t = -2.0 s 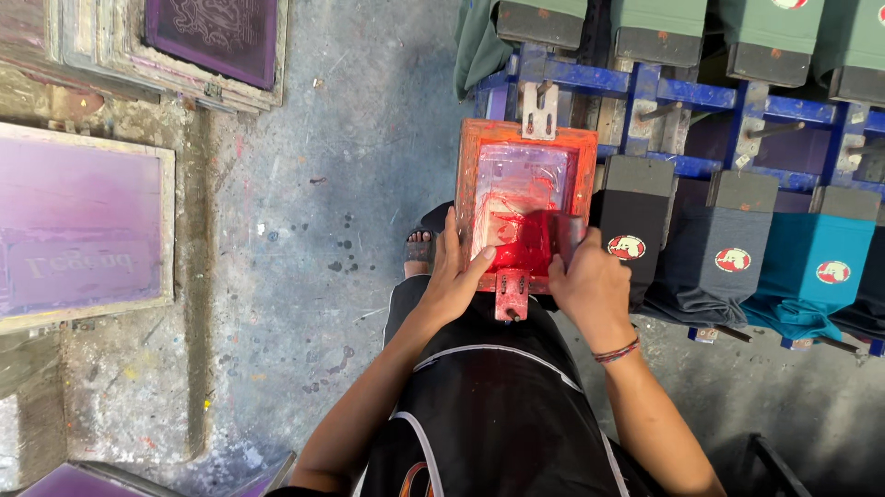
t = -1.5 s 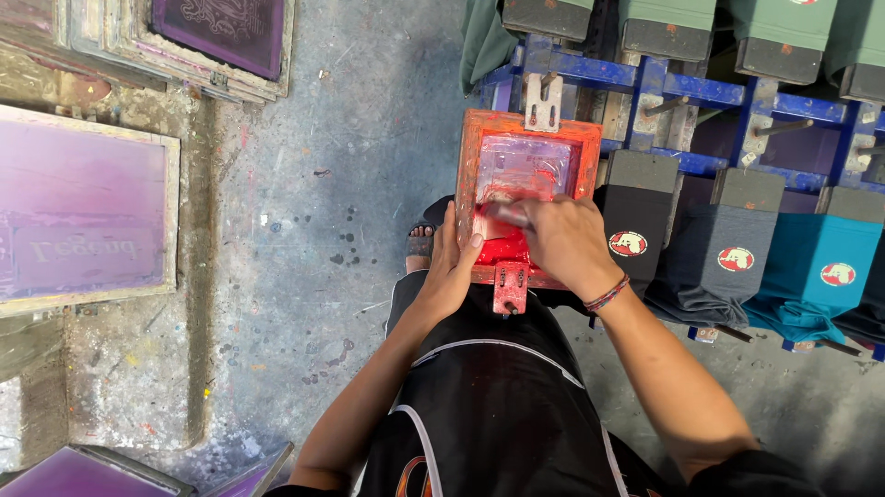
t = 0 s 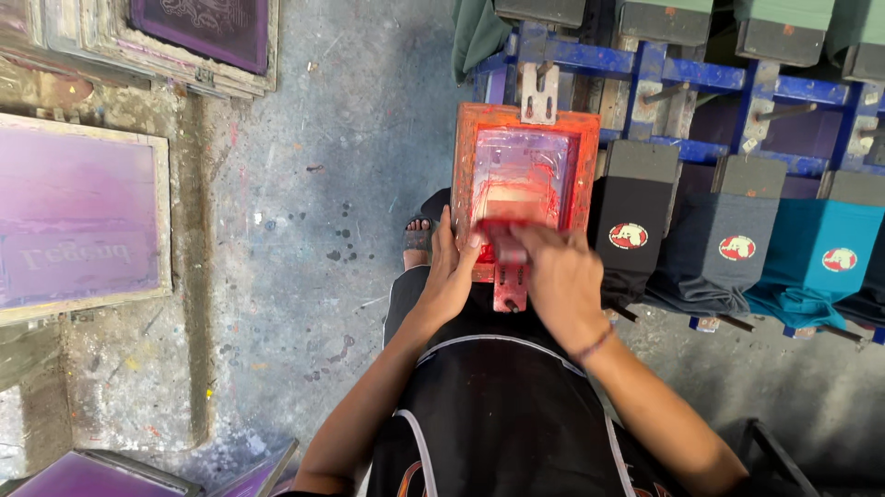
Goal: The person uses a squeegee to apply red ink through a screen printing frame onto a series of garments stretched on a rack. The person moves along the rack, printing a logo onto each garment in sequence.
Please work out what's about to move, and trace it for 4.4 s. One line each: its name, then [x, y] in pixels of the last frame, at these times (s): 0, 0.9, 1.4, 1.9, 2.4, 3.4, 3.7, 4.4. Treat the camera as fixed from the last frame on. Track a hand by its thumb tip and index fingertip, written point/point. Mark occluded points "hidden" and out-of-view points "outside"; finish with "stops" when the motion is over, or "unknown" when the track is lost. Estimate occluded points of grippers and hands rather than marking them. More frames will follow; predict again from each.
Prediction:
orange screen printing frame: [524, 195] [521, 192] [638, 221] [669, 208] [666, 212] [716, 215] [807, 239] [809, 224]
red ink-stained squeegee: [517, 243] [530, 263] [653, 281] [674, 269] [657, 270] [720, 294] [816, 286] [816, 285]
left hand: [479, 237]/[445, 206] [514, 277]/[443, 202] [642, 278]/[550, 213] [664, 268]/[588, 213] [658, 275]/[577, 214] [704, 309]/[620, 219] [848, 287]/[723, 221] [822, 290]/[727, 230]
right hand: [546, 253]/[512, 236] [579, 272]/[608, 207] [708, 275]/[705, 237] [719, 265]/[721, 210] [676, 284]/[660, 269] [766, 311]/[772, 224] [864, 275]/[844, 237] [867, 284]/[855, 226]

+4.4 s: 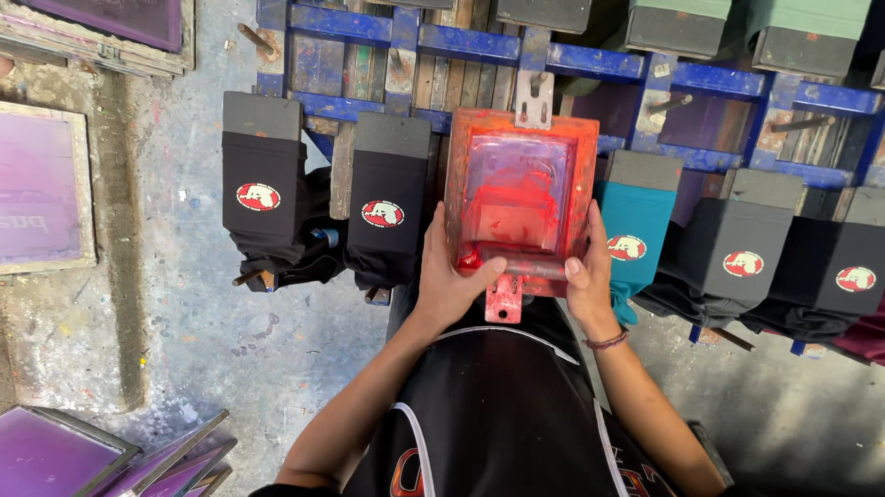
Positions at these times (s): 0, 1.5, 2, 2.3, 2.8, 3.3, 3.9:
orange screen printing frame: [519, 200] [519, 201] [661, 226] [669, 229] [666, 225] [663, 223] [787, 259]
red ink-stained squeegee: [526, 265] [518, 269] [670, 279] [663, 290] [648, 266] [656, 291] [791, 313]
left hand: [506, 269]/[440, 205] [499, 282]/[437, 203] [667, 282]/[577, 220] [654, 299]/[581, 228] [657, 303]/[574, 220] [653, 303]/[573, 221] [834, 309]/[707, 235]
right hand: [569, 265]/[595, 205] [554, 282]/[592, 205] [716, 273]/[722, 232] [710, 299]/[728, 231] [658, 280]/[650, 275] [635, 345]/[684, 241] [827, 311]/[839, 267]

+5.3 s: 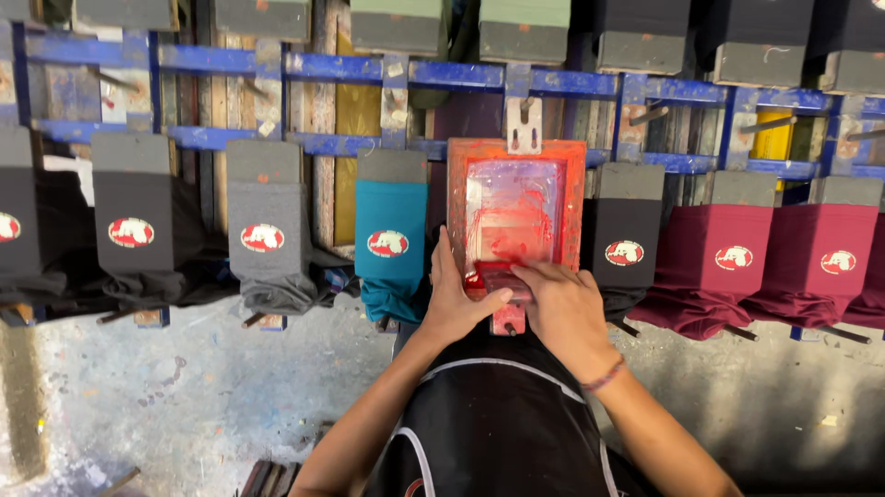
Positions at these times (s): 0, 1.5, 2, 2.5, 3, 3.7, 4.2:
orange screen printing frame: [514, 221] [661, 229] [659, 229] [661, 227] [759, 249] [797, 236] [794, 233]
red ink-stained squeegee: [514, 279] [663, 285] [649, 280] [669, 294] [772, 315] [799, 296] [782, 258]
left hand: [514, 298]/[439, 222] [655, 290]/[574, 235] [651, 297]/[575, 236] [663, 309]/[578, 235] [771, 316]/[668, 244] [800, 296]/[707, 243] [791, 297]/[700, 239]
right hand: [533, 300]/[511, 271] [657, 318]/[686, 241] [669, 290]/[649, 283] [663, 341]/[692, 237] [825, 311]/[813, 250] [845, 295]/[842, 235] [799, 271]/[773, 255]

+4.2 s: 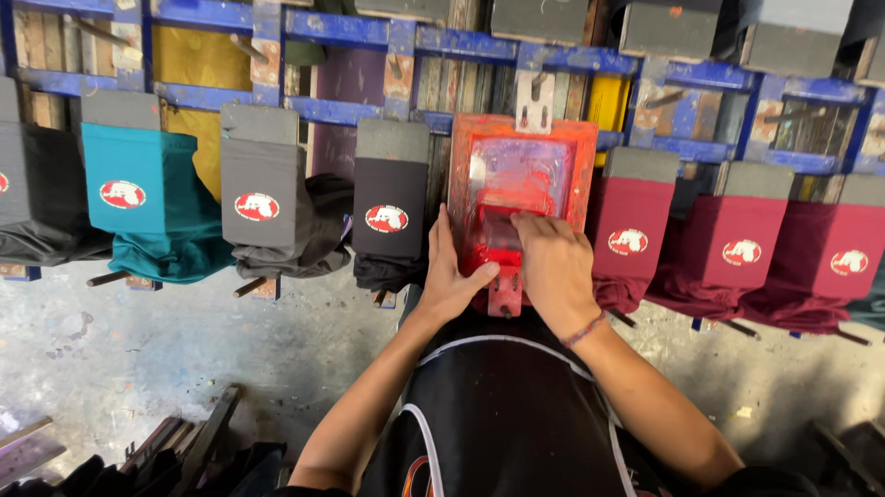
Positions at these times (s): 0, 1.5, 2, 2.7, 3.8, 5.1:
orange screen printing frame: [519, 200] [671, 226] [666, 221] [666, 218] [803, 238] [811, 234]
red ink-stained squeegee: [517, 228] [685, 267] [668, 281] [653, 283] [813, 286] [809, 298]
left hand: [498, 268]/[440, 204] [682, 267]/[581, 219] [659, 280]/[580, 222] [656, 296]/[578, 219] [835, 283]/[719, 231] [808, 309]/[716, 233]
right hand: [532, 243]/[510, 225] [735, 255]/[734, 220] [718, 277]/[724, 220] [667, 288]/[651, 275] [857, 276]/[848, 237] [778, 350]/[811, 254]

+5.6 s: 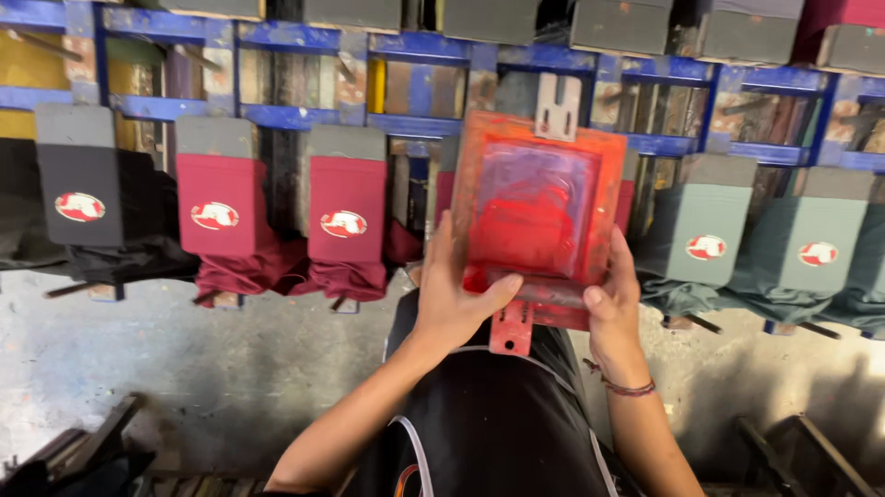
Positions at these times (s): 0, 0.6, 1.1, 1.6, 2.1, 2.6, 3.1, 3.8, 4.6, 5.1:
orange screen printing frame: [538, 218] [626, 215] [616, 209] [618, 212] [686, 226] [767, 238] [766, 226] [770, 223] [759, 224] outside
red ink-stained squeegee: [542, 291] [629, 279] [607, 261] [619, 278] [698, 298] [773, 284] [768, 283] [751, 278] [758, 285] outside
left hand: [520, 288]/[445, 211] [619, 273]/[542, 219] [604, 270]/[531, 213] [615, 294]/[534, 218] [681, 303]/[597, 223] [797, 284]/[679, 235] [782, 289]/[687, 231] [762, 286]/[673, 224] [761, 296]/[674, 228] outside/[816, 237]
right hand: [587, 290]/[617, 228] [673, 277]/[687, 212] [626, 273]/[616, 267] [595, 326]/[632, 239] [752, 300]/[752, 234] [820, 275]/[809, 232] [811, 285]/[814, 224] [763, 281]/[747, 273] [795, 287]/[817, 224] outside

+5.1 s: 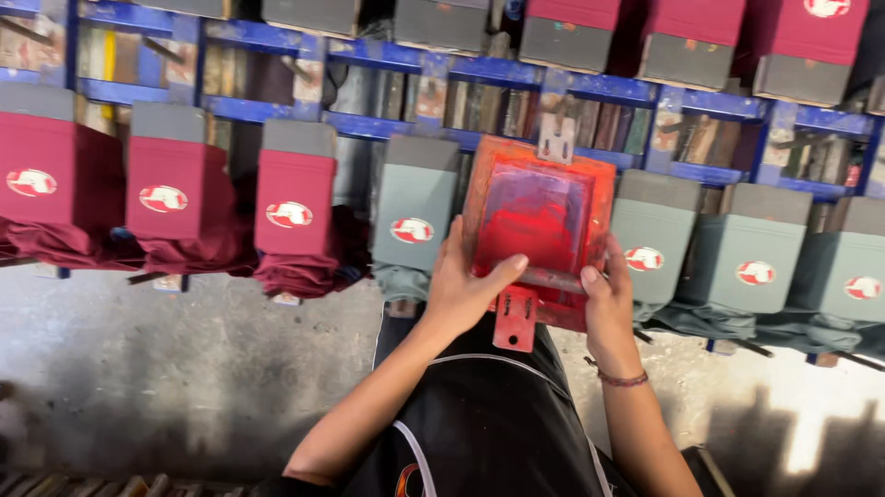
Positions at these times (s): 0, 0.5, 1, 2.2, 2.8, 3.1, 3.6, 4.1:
orange screen printing frame: [535, 232] [557, 216] [551, 219] [655, 243] [685, 240] [688, 235] [690, 233] [696, 235]
red ink-stained squeegee: [545, 277] [557, 270] [547, 274] [653, 297] [682, 304] [682, 293] [675, 297] [694, 301]
left hand: [523, 263]/[456, 214] [544, 260]/[476, 217] [535, 274]/[473, 218] [664, 290]/[567, 228] [678, 307]/[602, 246] [678, 297]/[599, 235] [685, 310]/[600, 234] [683, 309]/[614, 240]
right hand: [585, 269]/[608, 235] [591, 263]/[626, 215] [532, 313]/[554, 237] [689, 298]/[711, 252] [713, 316]/[743, 247] [673, 323]/[713, 252] [694, 305]/[667, 291] [741, 309]/[756, 245]

